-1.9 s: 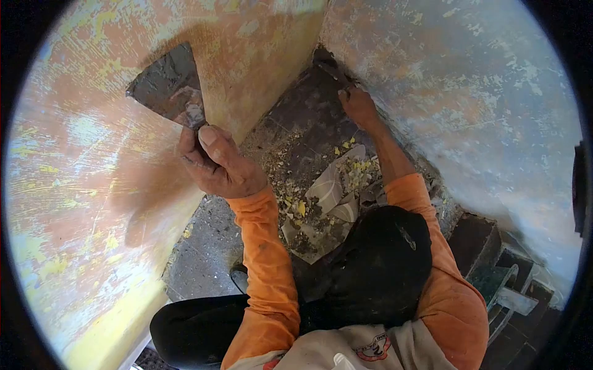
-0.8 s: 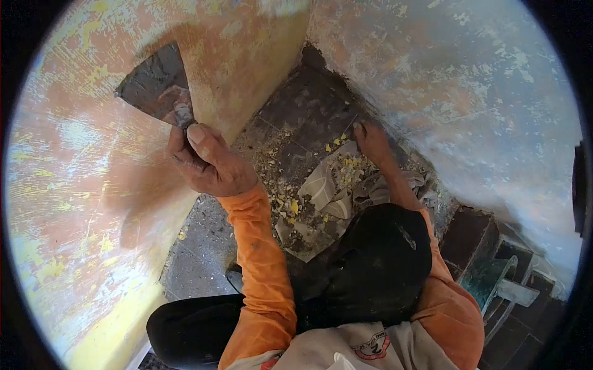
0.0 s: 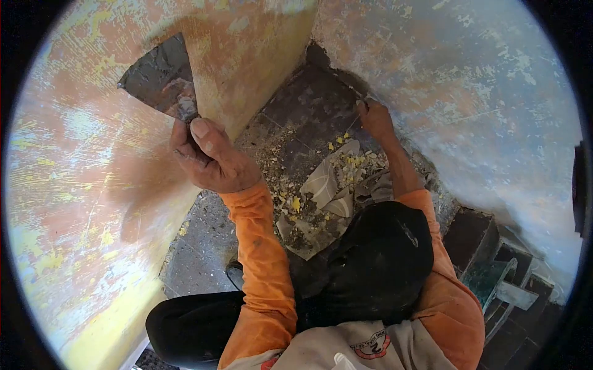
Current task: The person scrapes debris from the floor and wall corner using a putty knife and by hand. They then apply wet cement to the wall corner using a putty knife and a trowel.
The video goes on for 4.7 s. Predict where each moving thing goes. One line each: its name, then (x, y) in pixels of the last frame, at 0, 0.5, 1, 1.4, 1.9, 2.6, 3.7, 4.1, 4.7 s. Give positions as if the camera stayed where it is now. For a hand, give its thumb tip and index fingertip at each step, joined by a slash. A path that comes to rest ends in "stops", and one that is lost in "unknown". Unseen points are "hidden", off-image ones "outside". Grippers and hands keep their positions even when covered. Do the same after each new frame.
wide putty knife with wooden handle: (177, 95) (169, 98) (174, 96) (176, 94) (180, 93) (184, 92) (176, 93) (190, 90) (195, 88)
rounded masonry trowel: (353, 88) (352, 88) (346, 88) (386, 124) (342, 84) (332, 78) (351, 64) (328, 75) (329, 74)
left hand: (194, 126)/(189, 115) (188, 127)/(181, 115) (196, 125)/(186, 116) (196, 122)/(186, 115) (200, 125)/(188, 113) (201, 123)/(195, 114) (197, 125)/(185, 116) (207, 121)/(197, 111) (211, 117)/(200, 109)
right hand: (358, 106)/(365, 109) (359, 104)/(364, 110) (351, 103)/(359, 107) (390, 142)/(394, 145) (350, 103)/(358, 111) (341, 97)/(349, 104) (357, 93)/(360, 95) (332, 92)/(341, 97) (336, 93)/(343, 96)

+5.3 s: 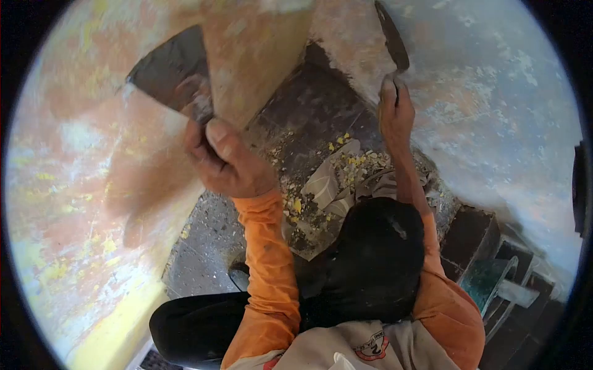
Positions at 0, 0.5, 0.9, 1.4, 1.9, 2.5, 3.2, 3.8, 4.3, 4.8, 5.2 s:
wide putty knife with wooden handle: (191, 92) (241, 72) (251, 48) (139, 88) (111, 149) (110, 156) (106, 161) (133, 140) (311, 71) (454, 120) (496, 228)
rounded masonry trowel: (395, 46) (395, 123) (343, 138) (339, 80) (322, 95) (263, 164) (332, 113) (323, 111) (327, 158) (435, 232) (507, 317)
left hand: (213, 127)/(196, 116) (266, 105)/(251, 92) (281, 87)/(270, 79) (214, 103)/(148, 102) (148, 169)/(136, 144) (140, 175)/(134, 156) (139, 181)/(128, 159) (170, 166)/(158, 145) (321, 99)/(303, 88) (451, 142)/(443, 128) (492, 245)/(491, 236)
right hand: (390, 86)/(384, 83) (398, 143)/(401, 145) (364, 157)/(366, 149) (348, 107)/(352, 102) (331, 121)/(335, 115) (294, 183)/(289, 172) (340, 130)/(344, 126) (332, 135)/(335, 124) (345, 182)/(351, 176) (425, 269)/(433, 261) (500, 340)/(503, 340)

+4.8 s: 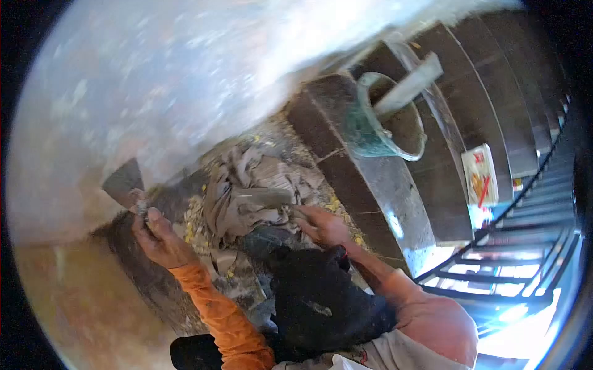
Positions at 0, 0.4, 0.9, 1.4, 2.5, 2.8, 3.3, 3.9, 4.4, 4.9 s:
wide putty knife with wooden handle: (135, 197) (293, 123) (341, 111) (236, 196) (363, 96) (366, 116) (363, 131) (358, 120) (302, 124) (158, 243)
rounded masonry trowel: (268, 199) (431, 123) (452, 191) (271, 174) (442, 191) (433, 134) (405, 134) (414, 137) (412, 116) (215, 169)
left hand: (152, 214)/(143, 207) (310, 138)/(303, 129) (358, 119)/(351, 108) (237, 203)/(222, 199) (376, 107)/(361, 104) (383, 132)/(369, 128) (376, 144)/(363, 137) (372, 131)/(358, 126) (298, 132)/(308, 133) (156, 257)/(173, 258)
right hand: (300, 225)/(299, 209) (453, 144)/(457, 138) (445, 223)/(450, 216) (282, 211)/(282, 194) (448, 230)/(455, 219) (456, 154)/(457, 145) (422, 151)/(427, 148) (443, 148)/(443, 138) (439, 157)/(437, 146) (235, 182)/(233, 166)

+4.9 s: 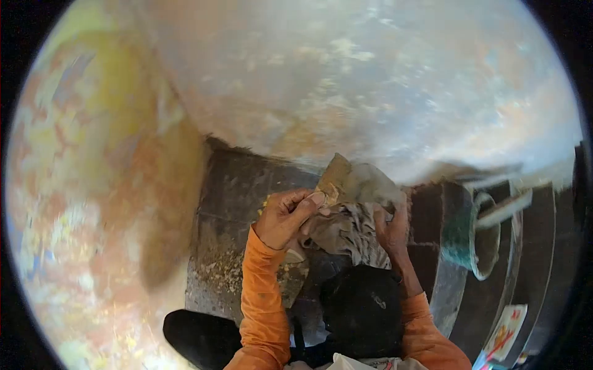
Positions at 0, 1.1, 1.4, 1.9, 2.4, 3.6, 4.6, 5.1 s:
wide putty knife with wooden handle: (328, 191) (221, 222) (215, 209) (216, 192) (221, 206) (191, 300) (188, 292) (184, 293)
rounded masonry trowel: (372, 187) (269, 201) (241, 201) (233, 187) (246, 168) (227, 173) (229, 171) (217, 178)
left hand: (318, 197)/(324, 210) (226, 224)/(235, 219) (219, 210)/(225, 204) (218, 197)/(221, 191) (222, 208)/(228, 202) (179, 312)/(194, 315) (176, 304)/(191, 308) (172, 304)/(186, 312)
right hand: (378, 206)/(386, 195) (290, 217)/(290, 200) (276, 214)/(267, 200) (266, 198)/(256, 186) (260, 190)/(262, 174) (239, 187)/(243, 184) (242, 175)/(248, 170) (224, 184)/(239, 186)

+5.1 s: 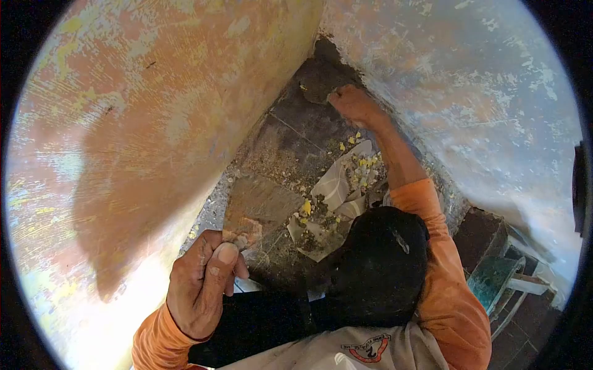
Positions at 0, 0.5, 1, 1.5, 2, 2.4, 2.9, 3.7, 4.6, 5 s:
wide putty knife with wooden handle: (246, 228) (240, 227) (229, 220) (214, 213) (212, 211) (210, 201) (206, 210) (214, 196) (206, 204) (203, 200)
rounded masonry trowel: (320, 85) (297, 116) (333, 85) (304, 103) (307, 105) (325, 81) (299, 112) (302, 108) (323, 87) (327, 80)
left hand: (221, 245)/(235, 258) (216, 257)/(232, 252) (209, 251)/(225, 244) (191, 238)/(211, 236) (192, 243)/(212, 237) (190, 231)/(212, 229) (186, 243)/(206, 236) (191, 226)/(214, 224) (184, 234)/(209, 230) (180, 230)/(204, 230)
right hand: (327, 96)/(339, 107) (308, 131)/(318, 135) (347, 95)/(351, 104) (313, 109)/(329, 113) (331, 119)/(335, 124) (336, 91)/(346, 93) (320, 124)/(326, 126) (318, 120)/(327, 119) (340, 96)/(349, 101) (342, 90)/(347, 93)

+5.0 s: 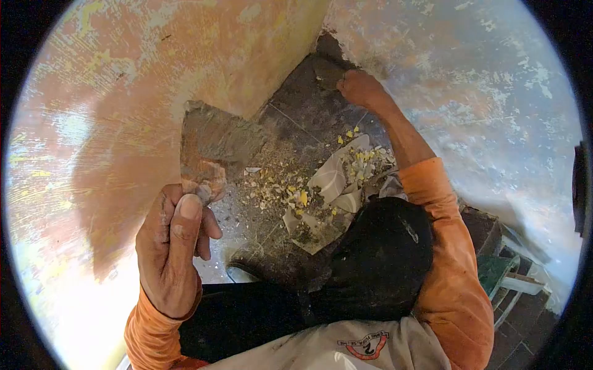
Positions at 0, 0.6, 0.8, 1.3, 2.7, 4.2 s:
wide putty knife with wooden handle: (207, 169) (205, 172) (205, 172) (205, 165) (217, 176) (242, 158)
rounded masonry trowel: (328, 74) (326, 73) (326, 76) (322, 74) (312, 98) (351, 136)
left hand: (180, 198)/(204, 202) (179, 198)/(204, 200) (177, 199)/(204, 203) (178, 194)/(202, 196) (205, 196)/(220, 196) (229, 165)/(237, 172)
right hand: (343, 84)/(347, 87) (333, 87)/(343, 86) (339, 91)/(343, 92) (328, 92)/(341, 95) (332, 113)/(340, 114) (370, 153)/(366, 140)

